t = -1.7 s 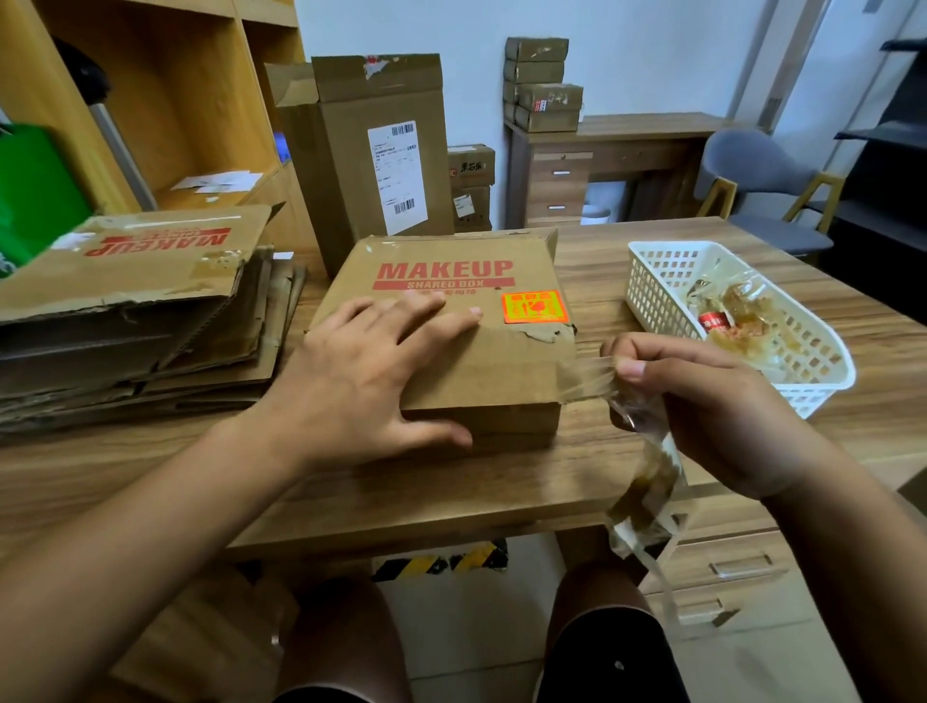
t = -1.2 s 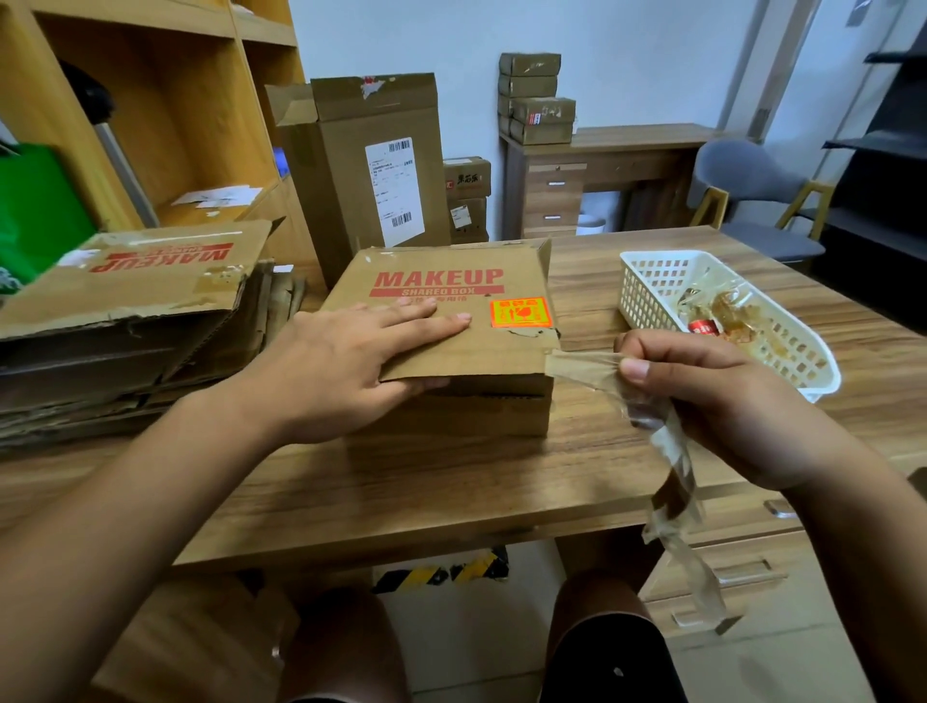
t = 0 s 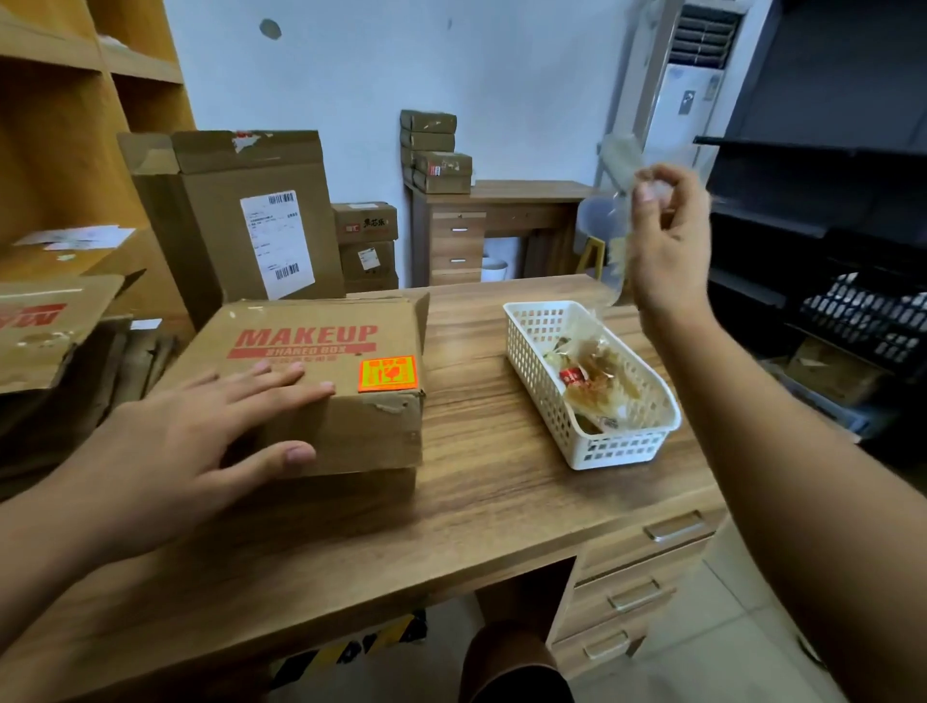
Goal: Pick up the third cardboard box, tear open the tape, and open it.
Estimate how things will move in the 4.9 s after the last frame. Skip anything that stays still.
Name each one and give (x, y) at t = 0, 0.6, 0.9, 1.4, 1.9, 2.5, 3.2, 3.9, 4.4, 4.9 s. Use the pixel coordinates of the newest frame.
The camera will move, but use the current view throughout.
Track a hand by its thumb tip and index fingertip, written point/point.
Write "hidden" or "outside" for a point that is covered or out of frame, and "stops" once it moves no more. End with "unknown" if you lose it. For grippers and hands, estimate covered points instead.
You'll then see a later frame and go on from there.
cardboard box with red MAKEUP print and orange sticker: (316, 380) (316, 380) (316, 380) (316, 380) (316, 392) (309, 409) (306, 405) (299, 402) (311, 384) (298, 384)
long crumpled strip of clear packing tape: (620, 225) (606, 407) (607, 408) (589, 362) stops
left hand: (298, 449)/(327, 371) (294, 439)/(319, 377) (314, 507)/(331, 378) (309, 504)/(334, 362) (301, 445)/(331, 370) (305, 405)/(335, 365) (320, 416)/(331, 363) (322, 356)/(318, 373) (312, 334)/(305, 356) (330, 337)/(314, 368)
right hand: (637, 192)/(634, 185) (573, 353)/(581, 375) (575, 357)/(582, 381) (563, 303)/(551, 305) (424, 460)/(421, 423) (406, 515)/(396, 502) (401, 471)/(411, 470) (354, 428)/(413, 393) (455, 423)/(439, 413) (415, 431)/(416, 413)

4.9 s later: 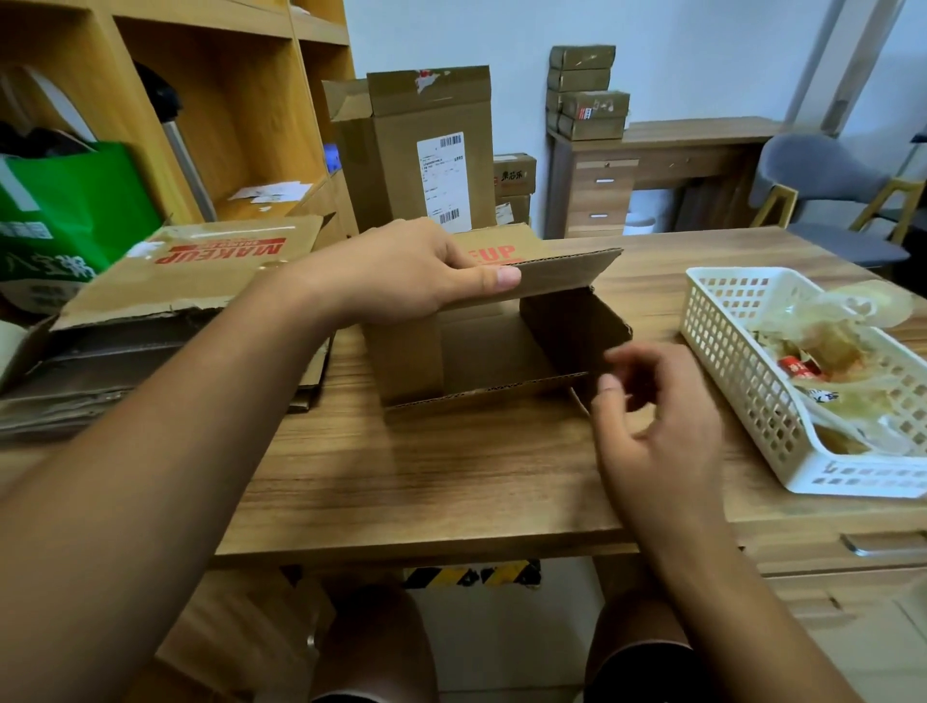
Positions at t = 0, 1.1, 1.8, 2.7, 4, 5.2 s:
cardboard box with red MAKEUP print and orange sticker: (485, 316) (489, 343) (482, 358) (512, 383) (495, 394) (132, 175)
left hand: (532, 267)/(495, 303) (521, 239)/(452, 297) (560, 303)/(539, 314) (509, 407)/(476, 337) (428, 398)/(404, 356) outside
right hand: (602, 376)/(607, 357) (434, 416)/(431, 359) (398, 461)/(386, 386) (579, 352)/(579, 315) (573, 392)/(597, 364) (285, 152)/(276, 114)

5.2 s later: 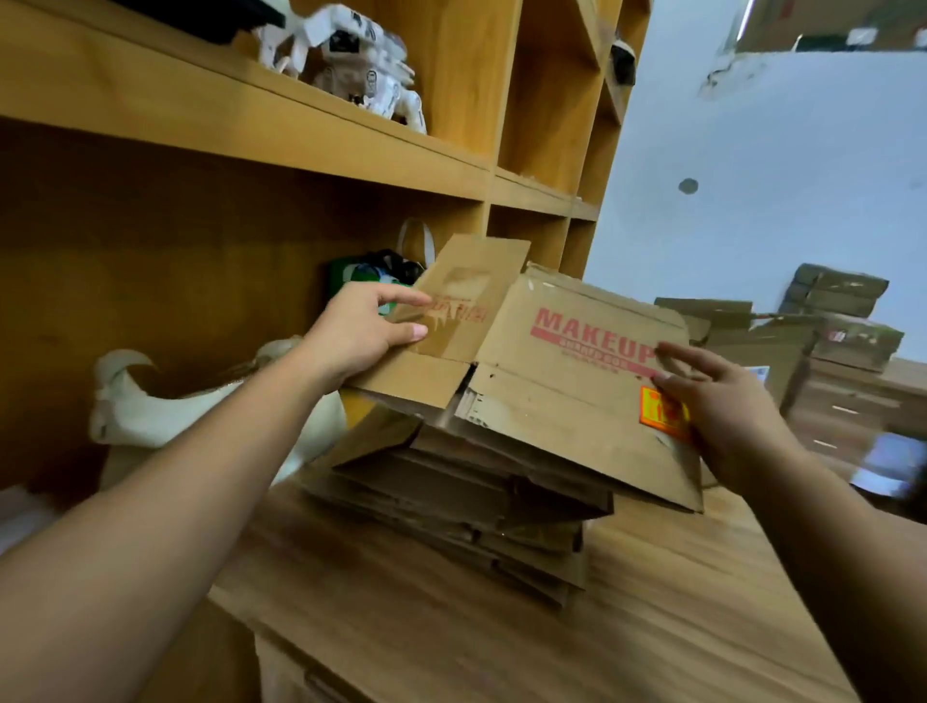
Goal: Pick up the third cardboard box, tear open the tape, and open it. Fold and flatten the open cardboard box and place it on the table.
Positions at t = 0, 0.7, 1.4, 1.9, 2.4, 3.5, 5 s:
cardboard box with red MAKEUP print and orange sticker: (536, 362) (481, 465) (470, 465) (489, 458) (506, 417) stops
brown cardboard box with white shipping label: (746, 355) (746, 355) (746, 355) (746, 355) (706, 400) (873, 496) (808, 690)
left hand: (428, 325)/(435, 294) (440, 445)/(420, 423) (446, 452)/(458, 441) (464, 435)/(479, 422) (548, 429)/(555, 416) (817, 634)/(750, 494) outside/(917, 673)
right hand: (653, 375)/(654, 341) (528, 461)/(523, 435) (510, 468)/(513, 444) (621, 428)/(608, 402) (735, 333)/(750, 282) outside outside

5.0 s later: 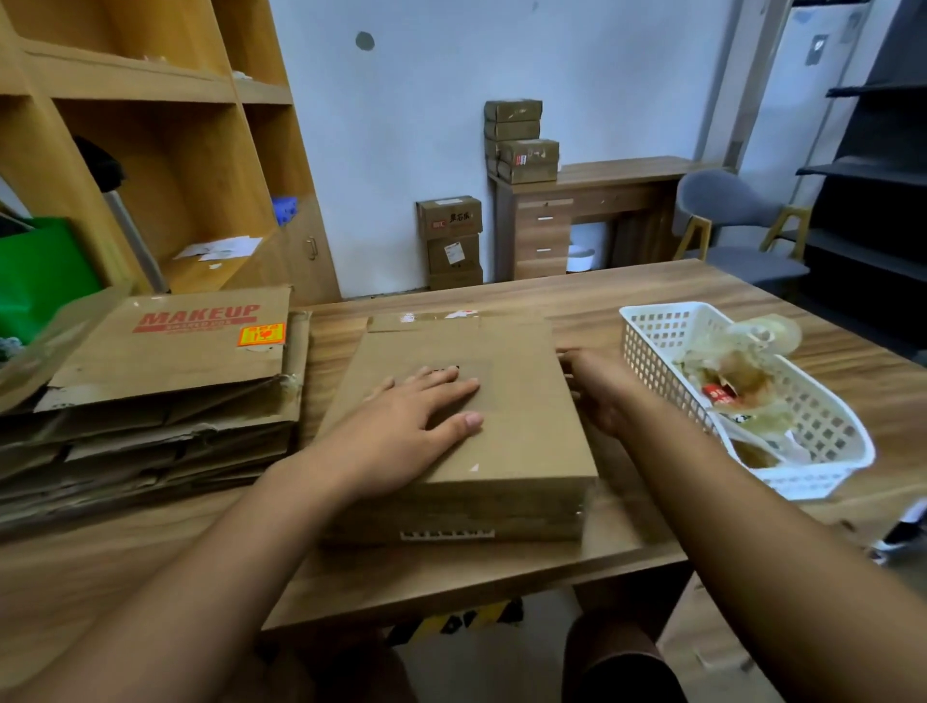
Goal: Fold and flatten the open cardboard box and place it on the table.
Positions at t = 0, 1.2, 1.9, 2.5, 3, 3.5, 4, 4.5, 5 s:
brown cardboard box with white shipping label: (456, 420) (458, 399) stops
left hand: (481, 411)/(484, 371) (467, 384)/(480, 356) stops
right hand: (564, 368)/(538, 364) (578, 452)/(564, 430) (567, 442)/(567, 430) (569, 436)/(566, 430) (571, 437)/(567, 430) (569, 434)/(566, 428) (585, 433)/(570, 420) (586, 441)/(568, 435) (587, 455)/(568, 447)

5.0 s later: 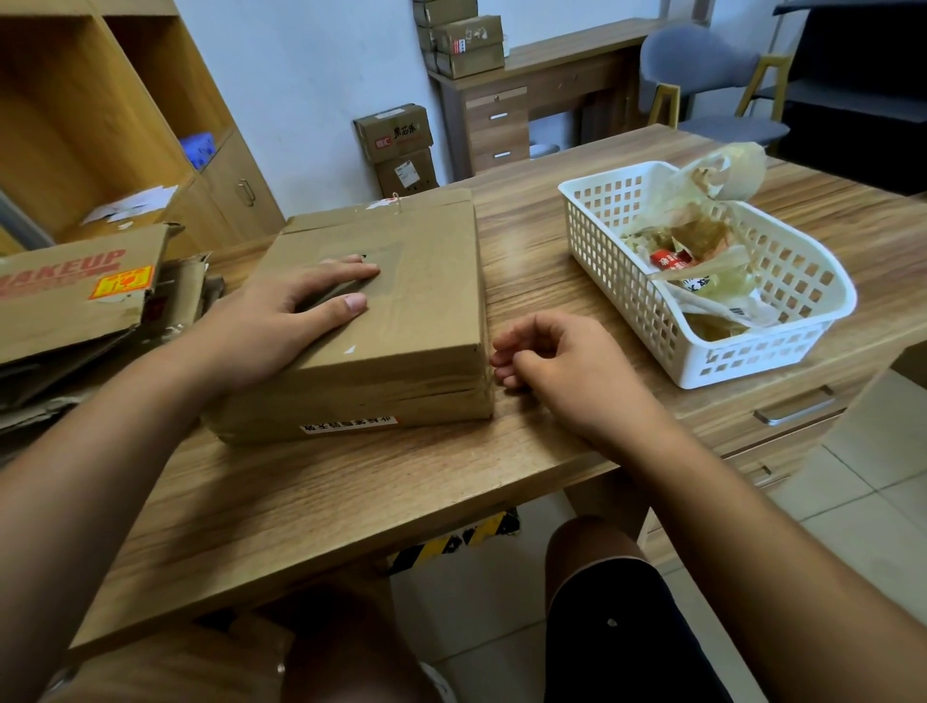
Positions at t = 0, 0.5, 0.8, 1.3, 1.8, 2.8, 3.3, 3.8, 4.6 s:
right hand: (523, 358)/(499, 352) (519, 370)/(497, 356) (526, 381)/(496, 359) (523, 348)/(507, 330) (518, 333)/(500, 317) (516, 334)/(503, 316) (518, 332)/(504, 315) (516, 333)/(501, 318) (511, 343)/(502, 331)

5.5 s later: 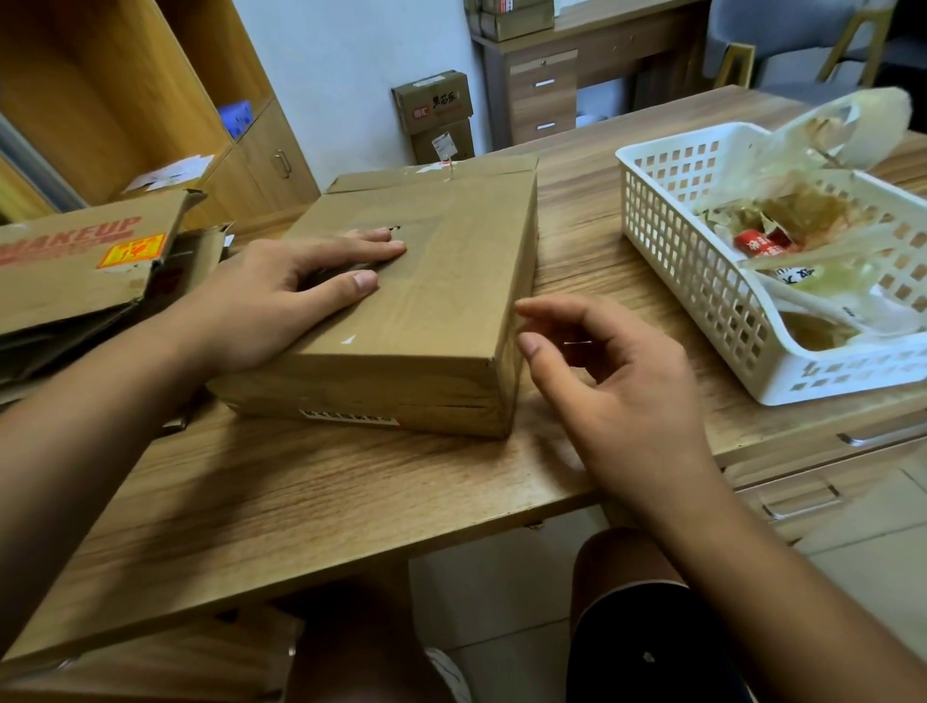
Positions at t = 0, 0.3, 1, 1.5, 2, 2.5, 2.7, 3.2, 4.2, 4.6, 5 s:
brown cardboard box with white shipping label: (403, 296) (403, 296) (403, 296) (403, 296) (403, 296) (403, 296) (403, 296) (373, 293) (358, 294) (358, 297) (365, 292)
thin strip of brownish packing tape: hidden (511, 338) (521, 346) (515, 346) (490, 412) (514, 413) (523, 395) (476, 393) (523, 335) (509, 332) (481, 343)
left hand: (369, 275)/(405, 240) (370, 275)/(405, 238) (368, 267)/(403, 234) (371, 265)/(403, 232) (378, 265)/(407, 233) (371, 255)/(399, 226) (374, 255)/(393, 227) (386, 258)/(386, 233) (382, 249)/(369, 235) (353, 309)/(394, 267) (380, 300)/(412, 260)
right hand: (528, 344)/(519, 311) (521, 335)/(515, 323) (534, 347)/(534, 349) (523, 345)/(519, 357) (460, 449)/(470, 484) (527, 422)/(550, 451) (539, 389)/(571, 418) (435, 442)/(456, 479) (561, 333)/(577, 296) (529, 325)/(537, 308) (471, 353)/(483, 372)

